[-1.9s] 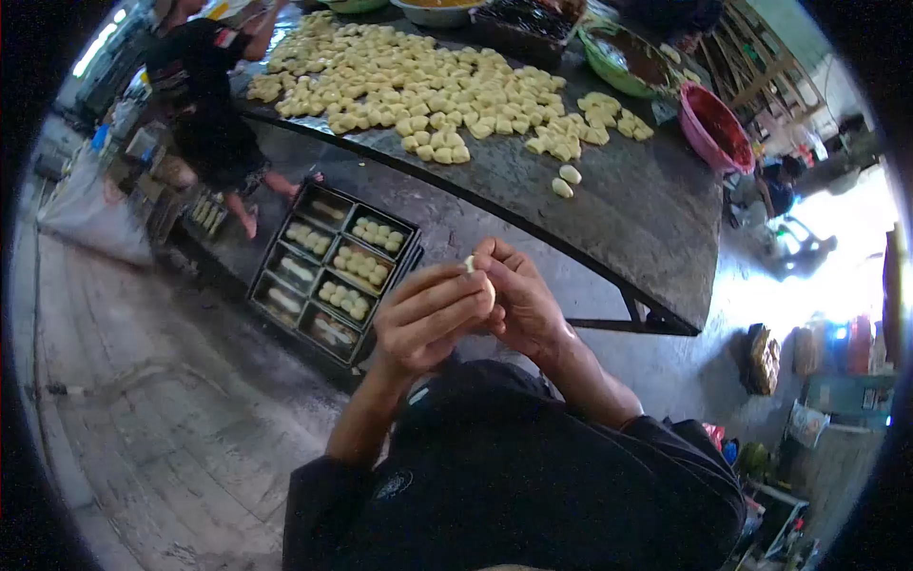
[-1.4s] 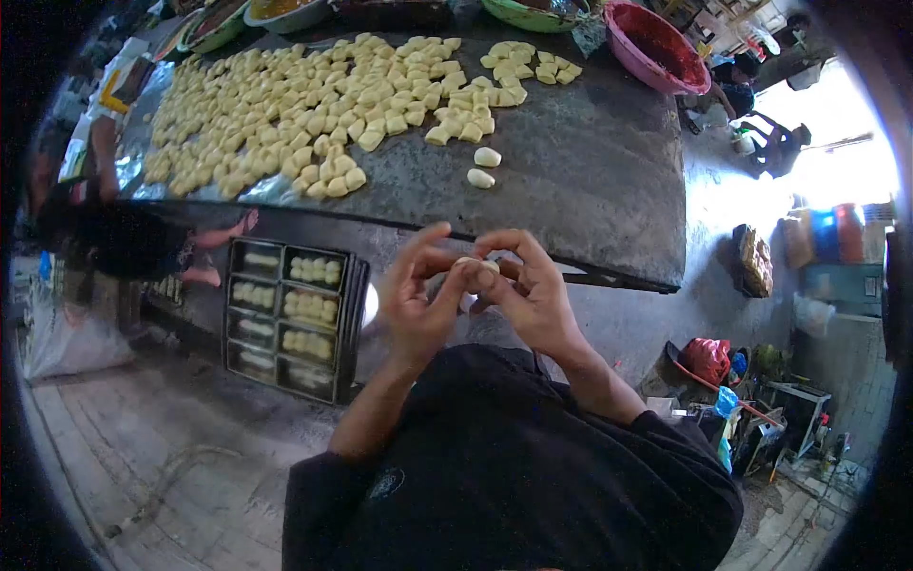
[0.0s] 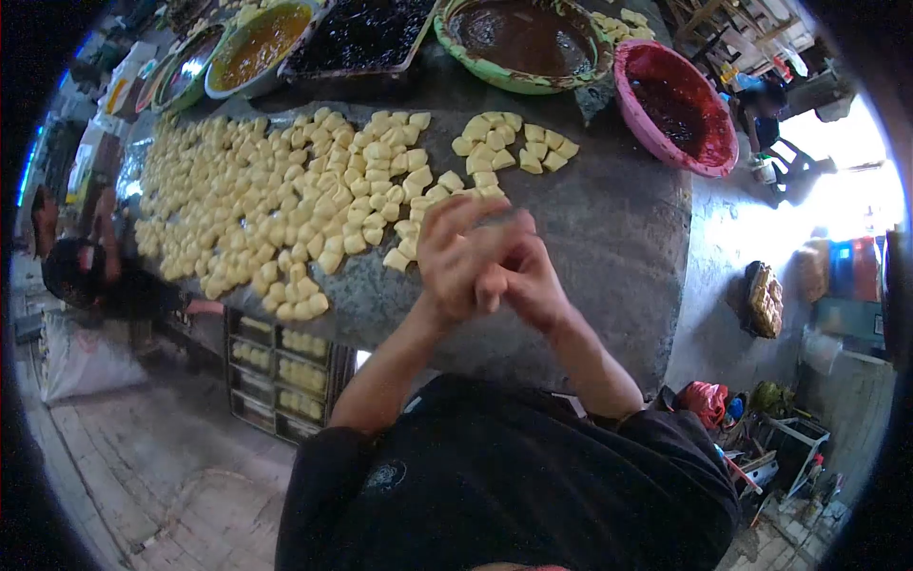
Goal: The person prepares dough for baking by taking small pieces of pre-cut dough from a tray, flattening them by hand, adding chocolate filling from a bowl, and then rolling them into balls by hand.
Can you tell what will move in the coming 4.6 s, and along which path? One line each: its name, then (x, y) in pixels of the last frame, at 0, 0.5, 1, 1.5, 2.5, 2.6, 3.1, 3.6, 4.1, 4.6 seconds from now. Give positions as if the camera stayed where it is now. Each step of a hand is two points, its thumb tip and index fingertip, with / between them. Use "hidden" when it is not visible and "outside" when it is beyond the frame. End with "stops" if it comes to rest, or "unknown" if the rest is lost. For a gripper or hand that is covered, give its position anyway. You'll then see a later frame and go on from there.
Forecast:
pale dough piece: hidden (523, 265) (479, 218) (456, 195) (318, 538) (327, 542) (347, 530) (427, 433) (435, 327) hidden
left hand: (511, 281)/(521, 221) (565, 319)/(566, 160) (493, 226)/(492, 198) (420, 211)/(435, 195) (317, 540)/(305, 531) (328, 551)/(321, 552) (344, 522)/(341, 514) (404, 458)/(397, 413) (445, 335)/(447, 310) (451, 338)/(456, 321)
right hand: (479, 269)/(471, 249) (603, 309)/(560, 270) (512, 65)/(498, 65) (476, 196)/(456, 177) (318, 544)/(322, 537) (325, 534)/(329, 521) (344, 542)/(345, 536) (445, 442)/(443, 428) (478, 299)/(481, 281) (476, 315)/(475, 301)

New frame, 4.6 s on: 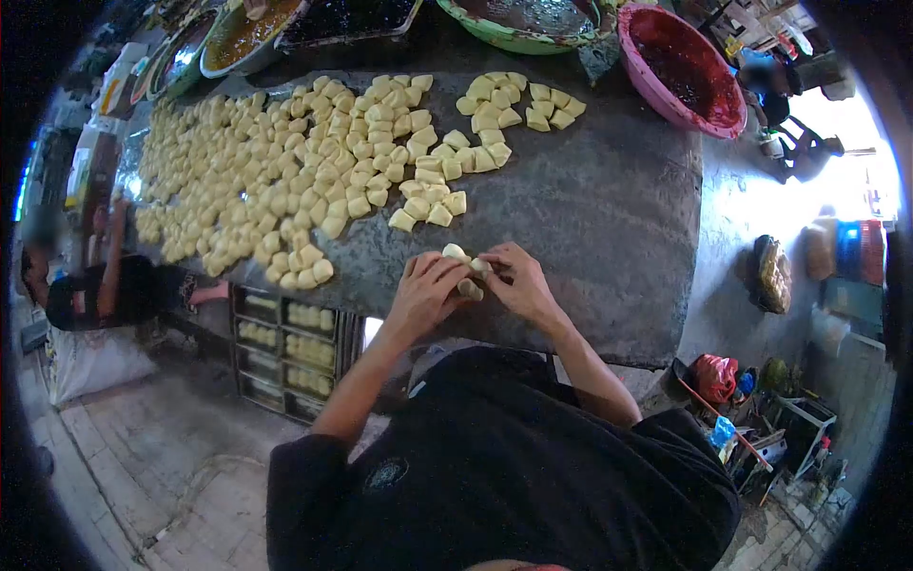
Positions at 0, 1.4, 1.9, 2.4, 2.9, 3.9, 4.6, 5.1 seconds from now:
pale dough piece: hidden (415, 353) (525, 19) (485, 26) (380, 273) (416, 354) (477, 260) (510, 281)
pale dough piece: hidden hidden (408, 226) (385, 214) (380, 311) hidden hidden (406, 295)
left hand: (462, 298)/(467, 280) (425, 407)/(450, 366) (405, 228)/(395, 209) (327, 155)/(349, 147) (331, 283)/(351, 278) (387, 415)/(382, 406) (461, 258)/(465, 248) (381, 258)/(386, 214)
right hand: (487, 273)/(485, 258) (446, 387)/(428, 305) (524, 19)/(518, 12) (497, 28)/(486, 31) (385, 316)/(369, 282) (397, 360)/(398, 356) (476, 262)/(483, 251) (529, 315)/(527, 295)

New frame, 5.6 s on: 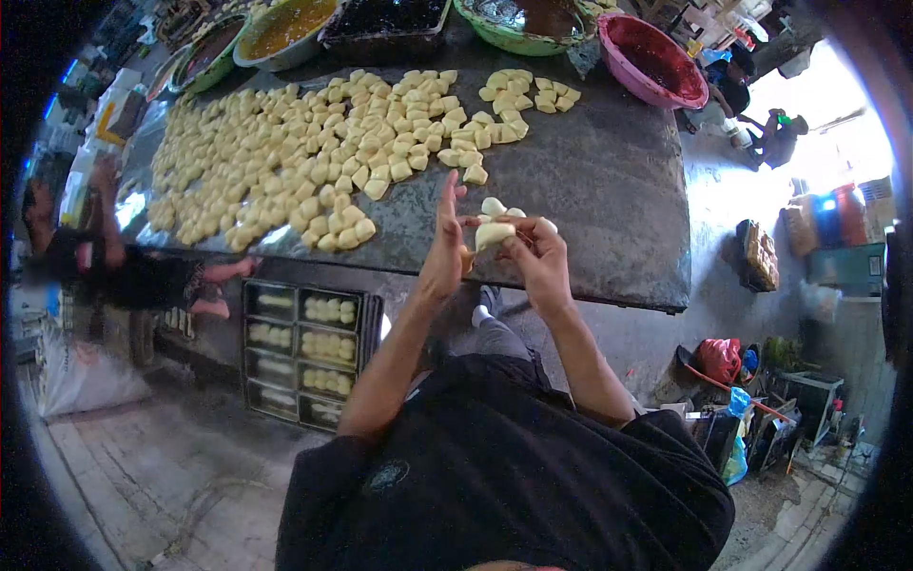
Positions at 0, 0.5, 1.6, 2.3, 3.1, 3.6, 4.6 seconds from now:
pale dough piece: (466, 260) (420, 230) stops
pale dough piece: (494, 234) (514, 220) hidden (431, 227) (336, 464) (346, 471) (547, 224)
left hand: (442, 220)/(453, 176) (537, 246)/(535, 179) (485, 117)/(474, 113) (395, 224)/(415, 216) (333, 497)/(322, 488) (335, 485)/(306, 475) (447, 184)/(449, 176)
right hand: (504, 239)/(503, 229) (508, 223)/(506, 212) (519, 28)/(503, 30) (462, 242)/(441, 202) (319, 500)/(320, 479) (345, 502)/(339, 492) (560, 232)/(561, 218)

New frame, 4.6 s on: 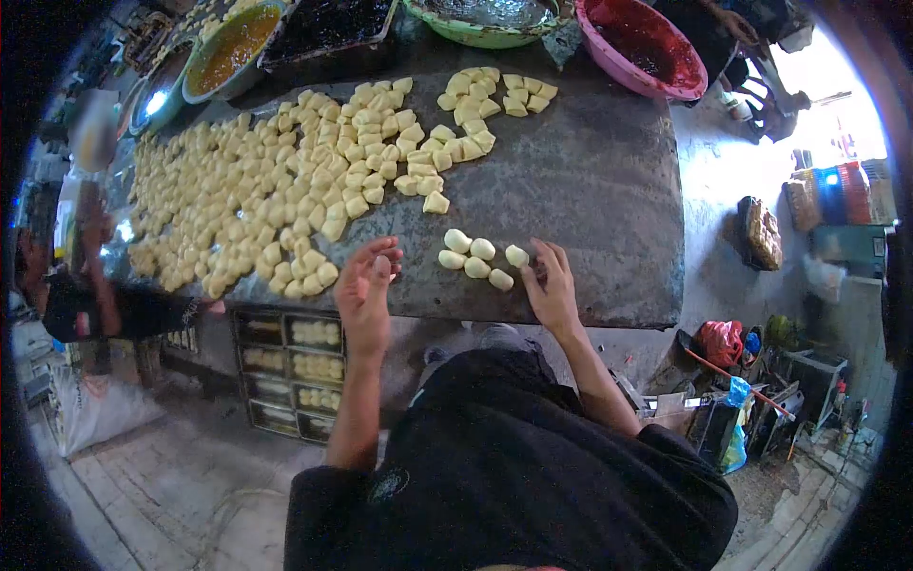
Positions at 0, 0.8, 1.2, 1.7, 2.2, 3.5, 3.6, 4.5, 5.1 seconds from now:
pale dough piece: (435, 203) (429, 212) (524, 230) outside (461, 8) (331, 487) (355, 475) (541, 325) (532, 286)
left hand: (382, 258)/(388, 240) (391, 199)/(397, 190) (585, 213)/(584, 161) (441, 170)/(410, 111) (367, 219)/(367, 196) (322, 534)/(311, 526) (340, 525)/(333, 523) (533, 344)/(539, 332) (401, 236)/(400, 228)
right hand: (528, 269)/(530, 253) (437, 213)/(440, 205) (554, 238)/(521, 201) outside (464, 5)/(450, 7) (318, 540)/(318, 526) (328, 508)/(332, 493) (546, 340)/(548, 326) (597, 173)/(604, 174)

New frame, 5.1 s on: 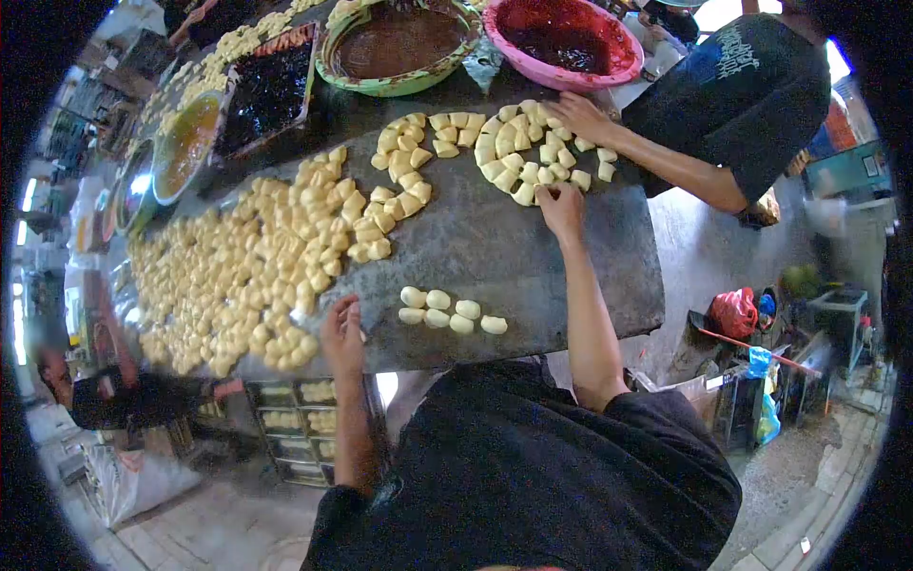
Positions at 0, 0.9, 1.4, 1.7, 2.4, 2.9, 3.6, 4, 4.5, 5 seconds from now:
pale dough piece: hidden hidden hidden (473, 260) (376, 210) (326, 185) (359, 499) (342, 540) (410, 491) (481, 427)
pale dough piece: hidden hidden hidden hidden (399, 161) (356, 324) (334, 538) (329, 569) hidden hidden
left hand: (354, 307)/(354, 299) (362, 217)/(373, 188) (420, 178)/(406, 151) (479, 225)/(486, 195) (400, 159)/(405, 159) (301, 232)/(304, 213) (343, 527)/(333, 521) (331, 561)/(323, 557) (374, 561)/(366, 564) (472, 437)/(472, 423)
right hand: (542, 192)/(549, 191) (438, 166)/(445, 160) (393, 201)/(386, 183) (473, 227)/(454, 213) (390, 76)/(382, 81) (317, 183)/(310, 184) (341, 510)/(352, 506) outside/(338, 565) outside/(371, 559) (482, 443)/(484, 439)

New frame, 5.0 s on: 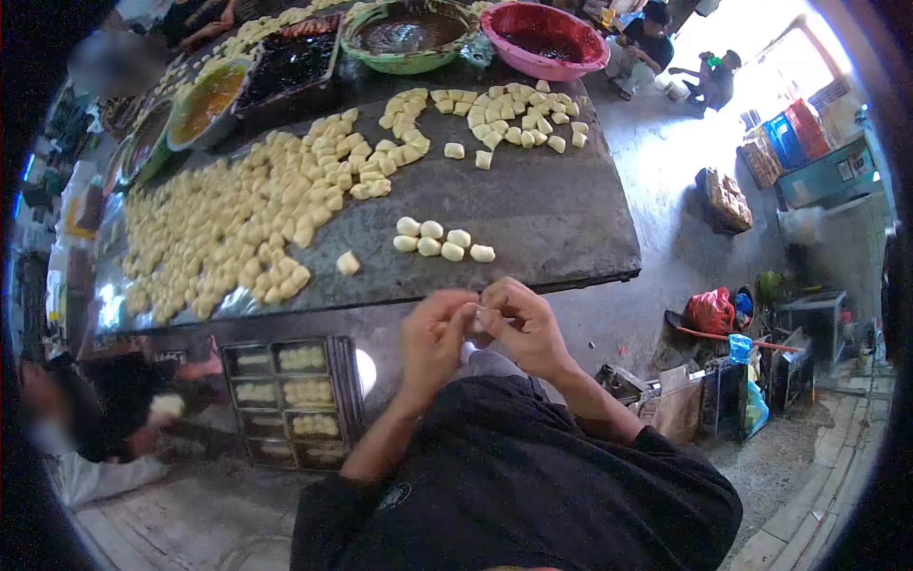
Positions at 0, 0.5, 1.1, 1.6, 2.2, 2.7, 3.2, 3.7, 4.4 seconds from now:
pale dough piece: (348, 263) (348, 263) (348, 263) (348, 263) hidden hidden (572, 221) (655, 233) hidden
pale dough piece: (478, 317) (481, 237) stops
pale dough piece: hidden hidden (505, 176) (422, 91) (408, 54) (428, 112) (618, 204) (702, 245) (641, 231)
left hand: (471, 311)/(471, 297) (434, 221)/(438, 212) (564, 194)/(550, 157) (434, 162)/(415, 110) (321, 181)/(325, 190) (408, 120)/(417, 120) (616, 220)/(615, 196) (696, 237)/(696, 228) (625, 227)/(625, 216)
right hand: (483, 314)/(484, 311) (499, 236)/(496, 226) (508, 193)/(507, 183) (441, 97)/(422, 93) (403, 52)/(398, 56) (442, 96)/(429, 94) (629, 214)/(630, 206) (718, 242)/(720, 237) (645, 231)/(645, 229)

